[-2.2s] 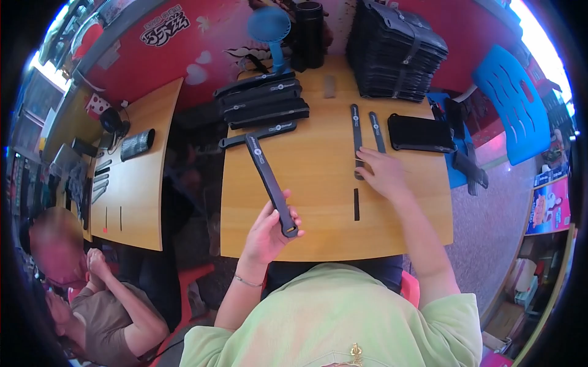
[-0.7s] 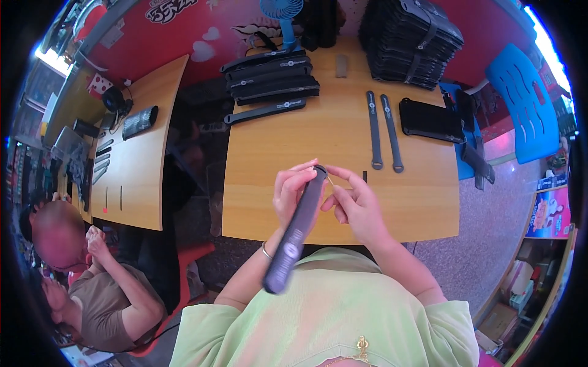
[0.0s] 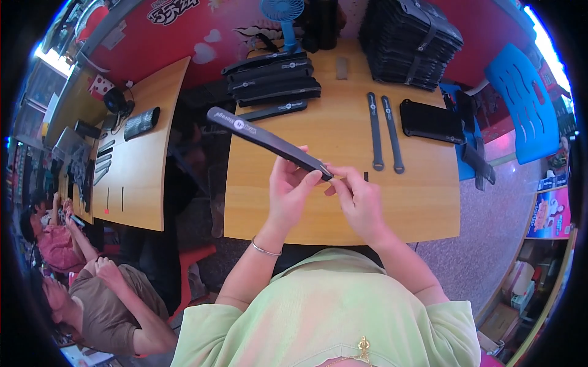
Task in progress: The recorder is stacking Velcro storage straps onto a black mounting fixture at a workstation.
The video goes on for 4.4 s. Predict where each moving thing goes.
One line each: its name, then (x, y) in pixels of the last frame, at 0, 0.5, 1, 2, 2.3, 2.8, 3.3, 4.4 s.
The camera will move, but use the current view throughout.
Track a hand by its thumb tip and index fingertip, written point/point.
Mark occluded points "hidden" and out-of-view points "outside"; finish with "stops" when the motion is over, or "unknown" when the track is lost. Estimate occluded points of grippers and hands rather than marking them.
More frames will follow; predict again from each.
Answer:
bundle of gray Velcro straps: (271, 142) (297, 125) (290, 132) (319, 146) (339, 163) (244, 200) (272, 165) (255, 157)
gray Velcro strap: hidden hidden hidden (320, 153) (344, 161) (400, 79) (346, 125) (358, 126)
left hand: (322, 171)/(309, 148) (324, 180)/(319, 150) (334, 176)/(330, 152) (317, 169)/(326, 172) (328, 189)/(335, 200) (234, 222)/(246, 231) (271, 192)/(289, 191) (303, 177)/(296, 160)
right hand: (335, 180)/(333, 167) (340, 182)/(334, 178) (341, 175)/(338, 170) (342, 197)/(344, 162) (350, 172)/(346, 161) (422, 90)/(421, 83) (343, 158)/(353, 138) (337, 199)/(325, 177)

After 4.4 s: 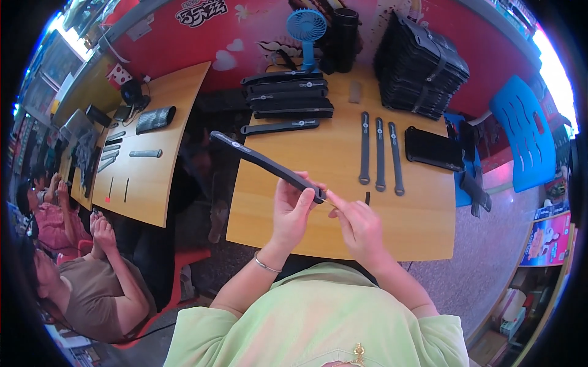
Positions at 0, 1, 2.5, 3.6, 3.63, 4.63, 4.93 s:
bundle of gray Velcro straps: (270, 165) (302, 242) (282, 149) (299, 148) (302, 148) (320, 171) (303, 176)
gray Velcro strap: hidden hidden hidden hidden hidden (323, 169) (306, 172)
left hand: (312, 188)/(307, 172) (322, 194)/(312, 189) (317, 176)/(311, 158) (336, 187)/(336, 196) (337, 187)/(337, 197) (321, 193)/(331, 181) (309, 182)/(316, 181)
right hand: (341, 212)/(332, 190) (330, 208)/(331, 181) (332, 186)/(331, 178) (342, 190)/(339, 186) (343, 190)/(340, 186) (350, 207)/(346, 192) (340, 220)/(349, 181)

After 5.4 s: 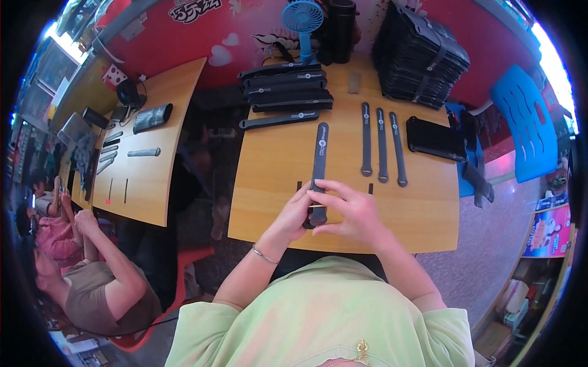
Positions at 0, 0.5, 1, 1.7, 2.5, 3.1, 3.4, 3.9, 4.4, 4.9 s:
bundle of gray Velcro straps: (318, 174) (327, 185) (285, 194) (274, 172) (275, 153) (261, 157) (255, 177) (250, 191) (254, 196) (248, 189)
gray Velcro strap: (319, 172) (370, 155) (415, 105) (349, 138) (354, 136) stops
thin wooden pick: (317, 206) (382, 165) (433, 130) hidden hidden hidden hidden (325, 188) hidden hidden
left hand: (314, 183)/(325, 184) (316, 204)/(324, 205) (272, 218)/(282, 221) (272, 183)/(289, 172) (305, 181)/(306, 159) (317, 179)/(306, 157) (319, 182)/(305, 163) (315, 181)/(299, 166) stops
right hand: (321, 223)/(318, 190) (383, 141)/(378, 137) (449, 81)/(443, 75) (363, 158)/(353, 153) (356, 174)/(345, 155) (343, 199)/(333, 174) (346, 200)/(332, 174) (334, 195)/(327, 171) (334, 192)/(322, 169) (329, 191)/(321, 169)

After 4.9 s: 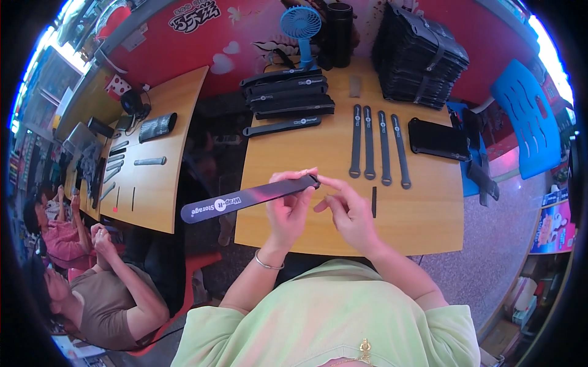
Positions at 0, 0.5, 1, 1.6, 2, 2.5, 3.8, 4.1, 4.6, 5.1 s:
bundle of gray Velcro straps: (253, 196) (253, 201) (280, 146) (300, 137) (287, 148) (329, 170) (312, 206) (269, 181) (263, 179) (265, 174)
gray Velcro strap: hidden hidden hidden hidden hidden (329, 168) (443, 115) (407, 114) (347, 128) (343, 134)
thin wooden pick: hidden hidden (330, 187) (331, 188) (332, 184) hidden (480, 118) hidden hidden hidden
left hand: (315, 188)/(302, 173) (316, 189)/(302, 174) (319, 180)/(313, 173) (330, 191)/(324, 177) (335, 187)/(331, 186) (331, 214)/(323, 211) (307, 229)/(320, 227) (270, 190)/(293, 186) (266, 187)/(284, 177) (274, 187)/(281, 171)
right hand: (332, 196)/(323, 175) (333, 197)/(324, 179) (331, 192)/(331, 180) (341, 195)/(335, 189) (342, 187)/(339, 181) (367, 175)/(360, 165) (469, 114)/(466, 113) (420, 115)/(422, 106) (360, 137)/(354, 130) (340, 167)/(343, 151)

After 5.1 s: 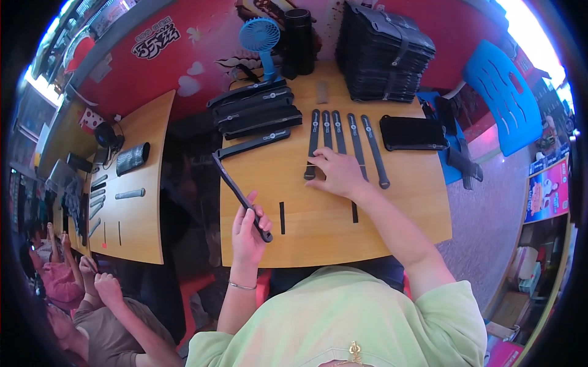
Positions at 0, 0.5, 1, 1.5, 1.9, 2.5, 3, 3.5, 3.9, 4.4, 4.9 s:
bundle of gray Velcro straps: (241, 196) (262, 188) (249, 199) (243, 202) (243, 209) (245, 227) (261, 178) (272, 159) (275, 158) (282, 156) (253, 184)
left hand: (251, 208)/(257, 191) (276, 197)/(282, 178) (298, 213)/(287, 189) (300, 213)/(284, 188) (303, 213)/(286, 192) (307, 218)/(292, 200) (315, 207)/(303, 198) (308, 208)/(301, 194) (304, 208)/(297, 193) (307, 213)/(297, 198) (315, 209)/(301, 203)
right hand: (315, 177)/(315, 161) (302, 219)/(308, 211) (330, 207)/(318, 199) (331, 226)/(317, 210) (332, 226)/(318, 210) (317, 221)/(309, 204) (320, 213)/(319, 196) (317, 212)/(308, 195) (316, 208)/(306, 196) (316, 209)/(305, 197) (318, 213)/(308, 203)

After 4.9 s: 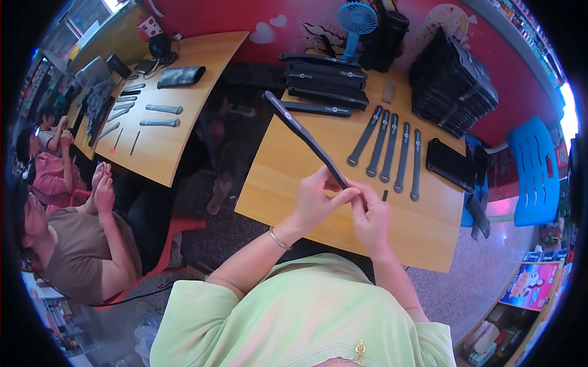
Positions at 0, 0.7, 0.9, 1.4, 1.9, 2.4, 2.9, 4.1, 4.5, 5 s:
bundle of gray Velcro straps: (309, 140) (321, 133) (329, 144) (335, 171) (327, 167) (353, 204) (228, 167) (288, 156) (284, 158) (287, 161)
gray Velcro strap: hidden hidden (333, 155) (337, 166) (330, 167) (408, 188) (359, 124) (282, 153) stops
thin wooden pick: hidden (348, 175) (348, 179) (348, 190) (343, 198) hidden hidden (343, 200) (345, 199) hidden
left hand: (356, 188)/(345, 177) (348, 196)/(335, 203) (342, 210)/(326, 216) (342, 184)/(345, 173) (334, 178)/(341, 178) (336, 221)/(342, 223) (223, 177)/(245, 181) (322, 186)/(323, 166) (333, 187)/(328, 166) (340, 188)/(334, 168)
right hand: (356, 193)/(352, 180) (368, 181)/(363, 172) (378, 176)/(372, 163) (369, 197)/(365, 185) (347, 211)/(349, 187) (430, 177)/(429, 175) (376, 142)/(378, 131) (341, 206)/(341, 186) (353, 210)/(352, 185) (358, 211)/(355, 187)

